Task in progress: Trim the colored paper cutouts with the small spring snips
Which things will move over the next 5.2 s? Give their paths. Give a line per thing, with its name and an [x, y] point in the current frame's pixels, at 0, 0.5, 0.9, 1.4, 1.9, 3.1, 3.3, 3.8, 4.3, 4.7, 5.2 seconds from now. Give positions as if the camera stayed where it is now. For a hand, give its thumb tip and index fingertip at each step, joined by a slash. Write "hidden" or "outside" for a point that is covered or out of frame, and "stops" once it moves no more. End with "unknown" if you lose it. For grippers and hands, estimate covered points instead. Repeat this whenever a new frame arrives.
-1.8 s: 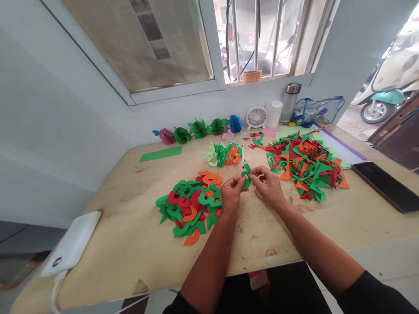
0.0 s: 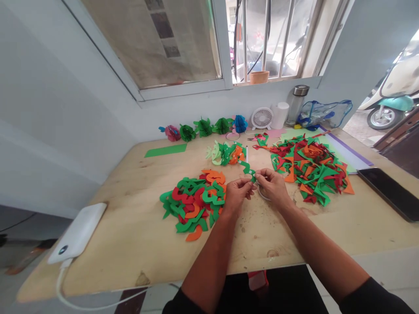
green curved paper cutout chain: [249, 170] [251, 165] [247, 162] [247, 161] [246, 162] [243, 165] [241, 164] [242, 166] [243, 166] [244, 164] [247, 165]
left hand: [256, 182]/[256, 184] [254, 181]/[252, 183] [252, 179]/[252, 180] [254, 178]/[254, 179] [253, 178]/[253, 179] [243, 175]/[241, 175] [242, 175]/[239, 175] [241, 176]/[238, 175] [241, 175]/[239, 175] [243, 174]/[241, 175] [245, 175]/[243, 176]

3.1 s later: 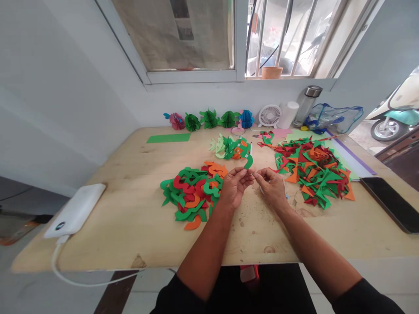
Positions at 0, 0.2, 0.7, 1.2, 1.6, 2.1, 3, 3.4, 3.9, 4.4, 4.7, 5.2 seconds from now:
left hand: [248, 170]/[245, 170] [247, 171]/[244, 170] [247, 172]/[243, 170] [246, 171]/[244, 170] [248, 170]/[245, 170] [251, 171]/[248, 172] [253, 172]/[250, 173] [253, 173]/[252, 173] [258, 175]/[258, 176] stops

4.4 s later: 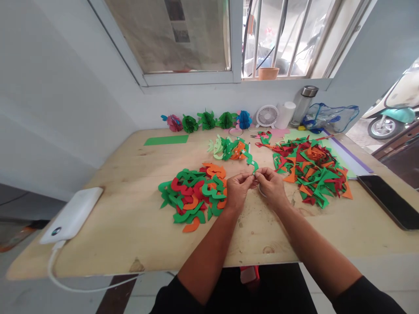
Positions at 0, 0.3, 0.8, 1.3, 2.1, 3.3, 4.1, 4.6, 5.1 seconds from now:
green curved paper cutout chain: [251, 160] [251, 160] [251, 160] [251, 160] [252, 161] [255, 163] [245, 167] [244, 171] [245, 175]
left hand: [256, 176]/[257, 176] [257, 176]/[258, 176] [257, 176]/[257, 176] [257, 176]/[257, 175] [254, 175]/[255, 177] [257, 176]/[256, 182] [250, 174]/[247, 170] [246, 173]/[246, 170] [249, 174]/[248, 174]
right hand: [254, 173]/[256, 175] [255, 173]/[256, 175] [255, 174]/[256, 174] [255, 174]/[255, 175] [255, 174]/[254, 176] [260, 170]/[259, 175] [253, 179]/[253, 185] stops

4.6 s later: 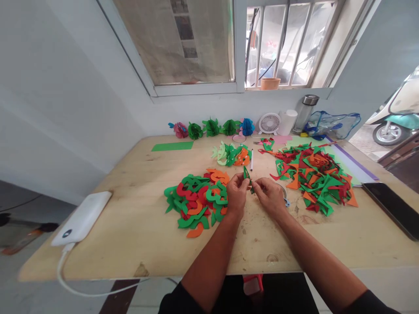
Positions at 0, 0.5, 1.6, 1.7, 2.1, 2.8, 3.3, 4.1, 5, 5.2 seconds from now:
green curved paper cutout chain: [247, 177] [249, 181] [247, 184] [248, 184] [254, 187] [273, 201] [267, 192] [261, 188] [251, 181] [250, 181]
small blue-handled spring snips: [286, 201] [286, 201] [268, 188] [268, 189] [278, 177] [305, 176] [308, 176] [297, 176] [287, 177] [288, 177]
thin white tape roll: [276, 193] [276, 193] [276, 193] [276, 193] [276, 193] [283, 191] [280, 183] [284, 178] [280, 172] [282, 172]
left hand: [249, 179]/[249, 176] [252, 180]/[251, 180] [251, 178]/[247, 182] [252, 179]/[247, 183] [257, 184]/[254, 186] [277, 210]/[277, 204] [272, 198]/[272, 198] [274, 194]/[271, 195] [265, 187]/[262, 188] [264, 186]/[261, 188]
right hand: [254, 184]/[254, 190] [255, 183]/[254, 189] [269, 192]/[269, 189] [268, 193]/[269, 189] [276, 181]/[276, 179] [295, 174]/[294, 172] [298, 172]/[296, 171] [287, 174]/[284, 173] [286, 171]/[277, 183] [286, 171]/[277, 183]

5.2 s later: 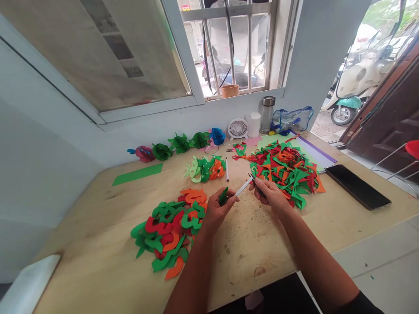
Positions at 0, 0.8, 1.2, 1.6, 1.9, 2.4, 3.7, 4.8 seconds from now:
small blue-handled spring snips: [257, 185] [252, 183] [248, 186] [246, 186] [244, 186] [243, 188] [244, 187] [246, 190]
thin white tape roll: [243, 188] [244, 195] [239, 194] [235, 200] [233, 202] [231, 205] stops
left hand: [238, 198]/[236, 200] [240, 200]/[238, 193] [241, 200]/[240, 190] [235, 198]/[237, 189] [235, 197]/[237, 192] [234, 193]/[233, 198] stops
right hand: [255, 178]/[251, 191] [252, 183]/[252, 194] [248, 189]/[249, 198] [246, 190]/[251, 201] [244, 190]/[251, 201] [243, 191]/[249, 202] [244, 190]/[250, 201] [242, 194]/[246, 200]

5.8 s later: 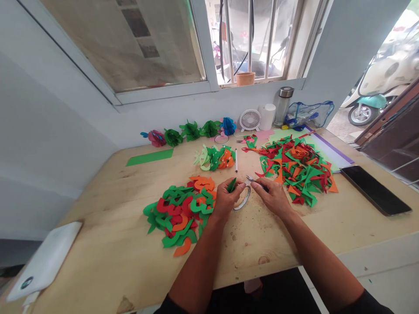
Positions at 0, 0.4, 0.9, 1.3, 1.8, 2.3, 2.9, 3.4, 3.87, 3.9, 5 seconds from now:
green curved paper cutout chain: [232, 185] [230, 184] [254, 190] [260, 191] [229, 181] [232, 190] [226, 185] [221, 186] [227, 187] [228, 187] [232, 189]
small blue-handled spring snips: [257, 181] [261, 180] [272, 174] [276, 173] [257, 183] [248, 191] [246, 194] [253, 184] [253, 187] stops
thin white tape roll: [242, 197] [240, 193] [247, 184] [253, 187] [252, 193] stops
left hand: [247, 184]/[244, 188] [243, 183]/[243, 182] [260, 192]/[260, 181] [266, 194]/[265, 180] [242, 180]/[241, 178] [241, 189]/[242, 185] [237, 181]/[237, 185] [233, 183]/[234, 185] [242, 188]/[241, 187] [243, 188]/[242, 188] [247, 190]/[245, 191]
right hand: [252, 184]/[254, 192] [255, 181]/[257, 184] [266, 174]/[269, 182] [270, 172]/[270, 178] [253, 187]/[258, 188] [245, 196]/[250, 193] [244, 198]/[249, 194] [253, 190]/[256, 187] [252, 187]/[250, 188] [251, 187]/[249, 188] [252, 192]/[250, 196]

